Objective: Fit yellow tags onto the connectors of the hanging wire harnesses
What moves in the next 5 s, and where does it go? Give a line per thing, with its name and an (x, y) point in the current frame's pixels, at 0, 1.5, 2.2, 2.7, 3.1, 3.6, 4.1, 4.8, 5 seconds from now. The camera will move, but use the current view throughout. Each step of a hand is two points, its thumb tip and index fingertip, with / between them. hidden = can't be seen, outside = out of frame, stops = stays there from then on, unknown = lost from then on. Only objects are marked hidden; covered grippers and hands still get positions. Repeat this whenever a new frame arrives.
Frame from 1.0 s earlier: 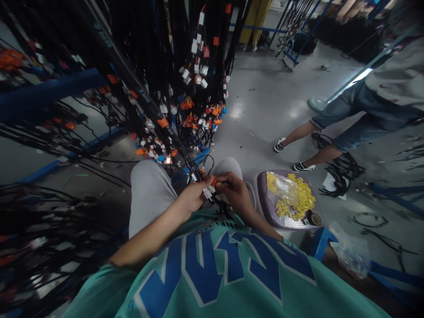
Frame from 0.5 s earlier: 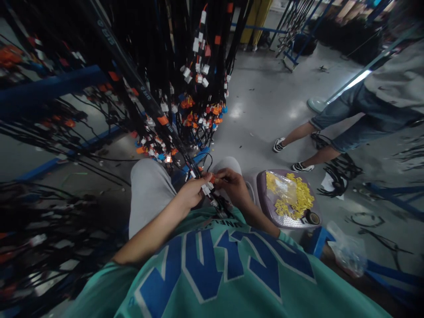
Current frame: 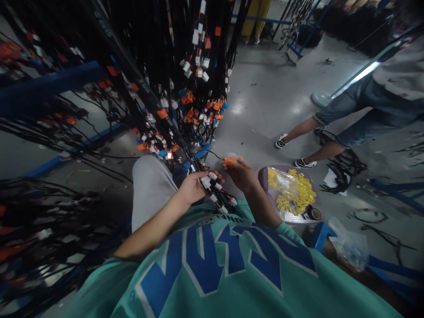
left hand: (209, 173)/(214, 171) (202, 160)/(206, 157) (204, 160)/(207, 157) (211, 170)/(209, 170) (197, 179)/(193, 186) (190, 182)/(189, 188) (193, 171)/(191, 183) stops
right hand: (233, 160)/(232, 162) (247, 168)/(244, 163) (250, 165)/(246, 156) (229, 172)/(226, 162) (233, 221)/(216, 212) (207, 185)/(202, 166) (210, 168)/(205, 172) unknown

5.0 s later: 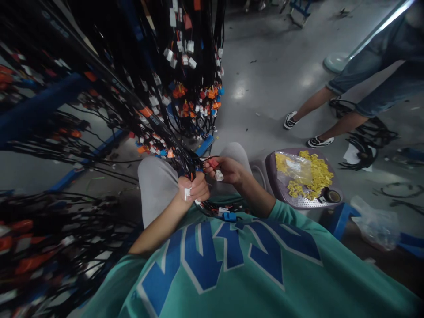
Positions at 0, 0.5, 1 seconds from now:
left hand: (194, 170)/(193, 183) (189, 179)/(189, 186) (187, 179)/(190, 186)

